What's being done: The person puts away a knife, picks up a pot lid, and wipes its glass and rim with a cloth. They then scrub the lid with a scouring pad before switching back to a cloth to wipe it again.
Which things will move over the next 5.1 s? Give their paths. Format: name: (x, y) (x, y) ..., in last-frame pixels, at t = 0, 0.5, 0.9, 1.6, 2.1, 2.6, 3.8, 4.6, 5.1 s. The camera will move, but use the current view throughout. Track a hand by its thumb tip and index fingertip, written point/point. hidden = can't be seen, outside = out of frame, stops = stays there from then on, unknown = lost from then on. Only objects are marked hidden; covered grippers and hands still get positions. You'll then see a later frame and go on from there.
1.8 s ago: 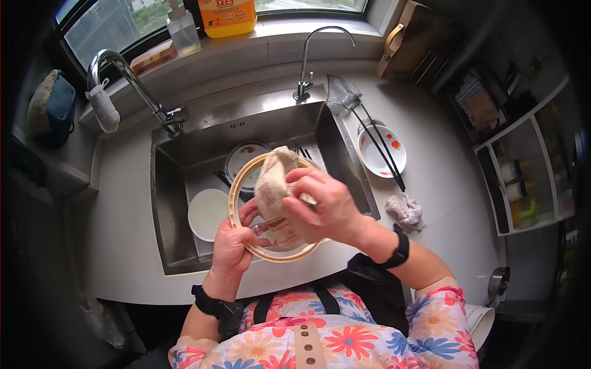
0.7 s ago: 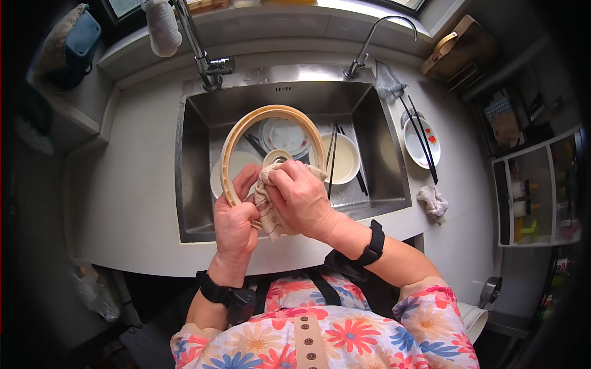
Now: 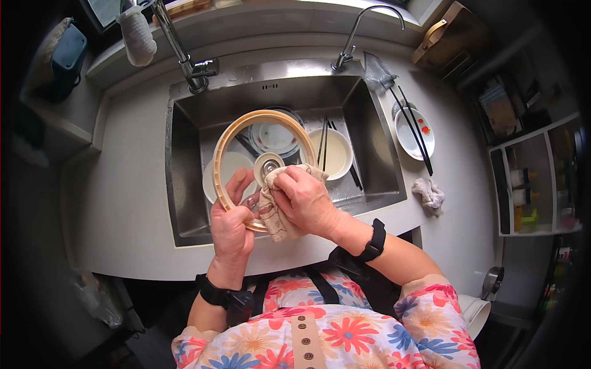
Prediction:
glass pot lid with cream rim: (266, 170) (276, 181) (264, 169) (296, 193) (293, 195) (290, 186) (289, 165) (280, 166) (323, 216)
beige patterned cloth: (280, 201) (277, 182) (271, 238) (293, 163) (295, 164) (343, 183) (300, 141) (307, 171) (280, 169)
left hand: (248, 216)/(239, 169) (259, 225)/(259, 178) (243, 215)/(239, 169) (271, 229)/(278, 185) (266, 228)/(272, 186) (252, 223)/(261, 178) (278, 202)/(283, 169) (264, 201)/(263, 165) (295, 237)/(308, 197)
right hand: (275, 193)/(279, 187) (279, 162)/(281, 156) (267, 220)/(269, 215) (279, 157)/(278, 154) (282, 161)/(284, 156) (360, 154)/(342, 153) (282, 187)/(282, 156) (309, 215)/(303, 188) (294, 197)/(273, 180)

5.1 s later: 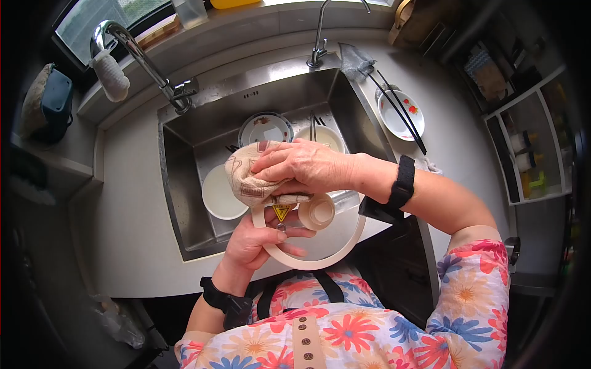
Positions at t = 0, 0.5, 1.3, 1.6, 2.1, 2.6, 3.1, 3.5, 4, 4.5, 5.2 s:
glass pot lid with cream rim: (309, 212) (254, 176) (261, 181) (263, 183) (266, 179) (289, 179) (356, 174) (375, 167) (352, 154) (315, 155) (298, 162)
beige patterned cloth: (257, 173) (298, 177) (300, 164) (315, 156) (293, 153) (415, 139) (460, 164) stops
grey mesh scouring pad: (355, 61) (355, 61) (355, 61) (355, 61) (355, 61) (355, 61) (355, 61) (355, 61) (355, 61) (345, 49) (318, 132)
left hand: (284, 236)/(293, 195) (243, 214)/(241, 177) (247, 221)/(247, 182) (243, 222)/(246, 183) (246, 217)/(249, 179) (259, 218)/(268, 179) (332, 201)/(337, 170) (359, 191)/(359, 165) (343, 183)/(336, 155) (309, 190)/(299, 160) (293, 196)/(279, 167)
right hand: (277, 197)/(254, 184) (287, 188)/(304, 158) (292, 176)/(302, 146) (315, 155)/(310, 148) (304, 184)/(299, 167) (423, 141)/(427, 130) (422, 178)/(425, 163) (453, 161)/(453, 158) (376, 66)/(371, 59) (354, 43)/(353, 39) (320, 149)/(322, 144)

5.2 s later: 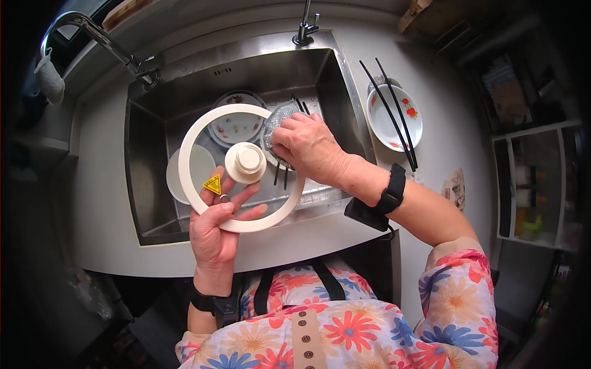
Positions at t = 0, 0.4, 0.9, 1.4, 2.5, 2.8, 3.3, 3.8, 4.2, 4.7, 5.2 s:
glass pot lid with cream rim: (243, 166) (227, 175) (228, 178) (226, 170) (226, 172) (232, 173) (258, 170) (259, 167) (253, 170) (268, 178) (298, 176)
beige patterned cloth: (453, 189) (453, 189) (453, 189) (453, 189) (453, 189) (453, 189) (453, 189) (453, 189) (453, 189) (453, 189) (453, 207)
grey mesh scouring pad: (280, 127) (266, 155) (269, 145) (268, 135) (275, 132) (276, 118) (382, 30) (287, 110) (281, 119) (375, 35) (375, 35)
left hand: (229, 209)/(224, 168) (216, 220)/(210, 178) (216, 221)/(213, 181) (210, 213)/(206, 174) (213, 214)/(207, 174) (214, 216)/(213, 176) (233, 213)/(235, 172) (235, 209)/(237, 167) (232, 213)/(234, 173) (245, 220)/(246, 178) (267, 212)/(273, 172)
right hand: (278, 150)/(281, 144) (257, 190)/(263, 188) (262, 170)/(267, 169) (267, 176)/(264, 170) (280, 169)/(278, 165) (275, 141)/(274, 139) (388, 14)/(382, 14) (295, 151)/(296, 148) (291, 135)/(294, 132) (442, 70)/(441, 59) (453, 195)/(453, 195)

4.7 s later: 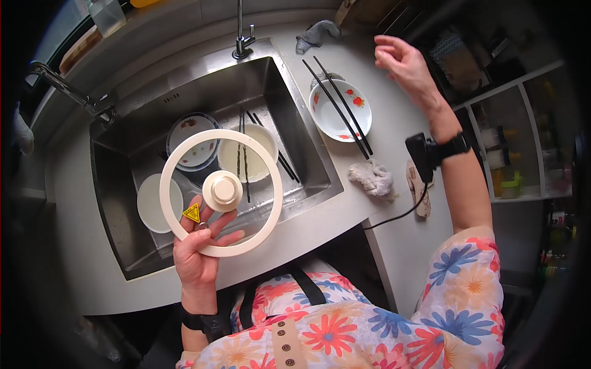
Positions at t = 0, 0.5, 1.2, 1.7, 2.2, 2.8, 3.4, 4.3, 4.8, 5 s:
glass pot lid with cream rim: (222, 192) (249, 185) (211, 219) (168, 221) (163, 225) (192, 247) (153, 213) (193, 243) (148, 224) (145, 219)
beige patterned cloth: (418, 191) (420, 184) (242, 198) (183, 180) (210, 227) (177, 193) (203, 224) (156, 201) (189, 213) (180, 211)
left hand: (207, 236)/(202, 196) (225, 225)/(226, 186) (192, 262)/(195, 217) (158, 264)/(154, 219) (151, 268)/(150, 225) (171, 278)/(179, 238) (143, 256)/(141, 212) (172, 274)/(176, 227) (139, 265)/(138, 221) (137, 260)/(136, 218)
right hand: (376, 52)/(375, 41) (419, 173)/(420, 172) (232, 180)/(229, 168) (198, 206)/(182, 186) (214, 204)/(203, 193) (180, 228)/(166, 223) (198, 266)/(183, 261) (163, 253)/(148, 252) (191, 191)/(183, 183) (192, 193)/(190, 183)

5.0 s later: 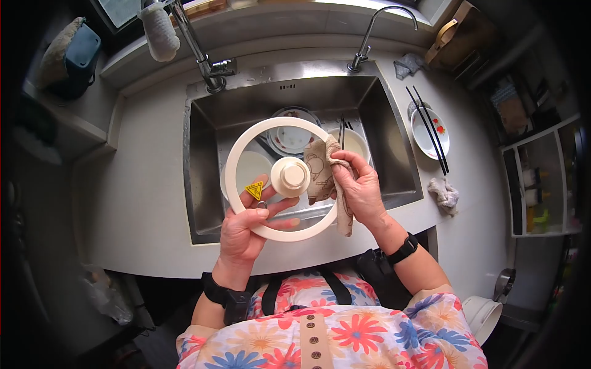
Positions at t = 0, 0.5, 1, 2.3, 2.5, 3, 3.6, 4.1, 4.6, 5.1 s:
glass pot lid with cream rim: (286, 178) (296, 213) (313, 255) (283, 205) (281, 214) (274, 207) (303, 217) (346, 245) (393, 230) (412, 232)
beige patterned cloth: (329, 177) (329, 184) (256, 224) (301, 158) (276, 161) (289, 153) (369, 197) (423, 232) (423, 217) (440, 225)
left hand: (264, 215)/(268, 176) (213, 201)/(258, 183) (278, 255)/(298, 232) (250, 225)/(259, 191) (255, 235)/(264, 201) (250, 229)/(254, 195) (265, 235)/(279, 201) (307, 257)/(326, 226) (373, 249)/(377, 218) (394, 250)/(397, 222)
right hand: (334, 167)/(333, 158) (328, 169)/(321, 160) (283, 240)/(274, 238) (279, 174)/(282, 167) (264, 188)/(266, 179) (286, 168)/(287, 163) (359, 188)/(359, 184) (425, 214)/(423, 212) (409, 229)/(413, 225) (430, 235)/(432, 233)

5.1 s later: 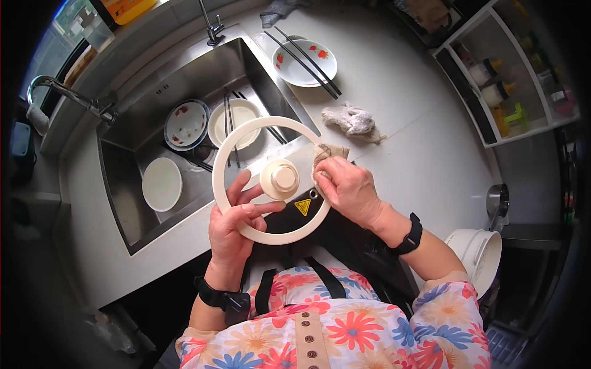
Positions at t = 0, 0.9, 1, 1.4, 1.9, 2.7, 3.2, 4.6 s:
glass pot lid with cream rim: (275, 180) (332, 220) (329, 219) (328, 220) (328, 226) (331, 224) (313, 194) (329, 200)
beige patterned cloth: (329, 159) (334, 191) (336, 192) (343, 194) (339, 195) (317, 214) (314, 257) (425, 65)
left hand: (248, 209)/(250, 173) (280, 239)/(303, 205) (276, 237)/(298, 205) (269, 231)/(293, 204) (266, 240)/(293, 218) (270, 237)/(291, 221) (256, 207)/(271, 189) (287, 207)/(299, 195)
right hand: (319, 175)/(321, 172) (340, 153)/(316, 153) (351, 158)/(326, 158) (357, 172)/(324, 171) (365, 168)/(337, 155) (328, 206)/(298, 186) (332, 250)/(302, 235) (383, 164)/(380, 141)

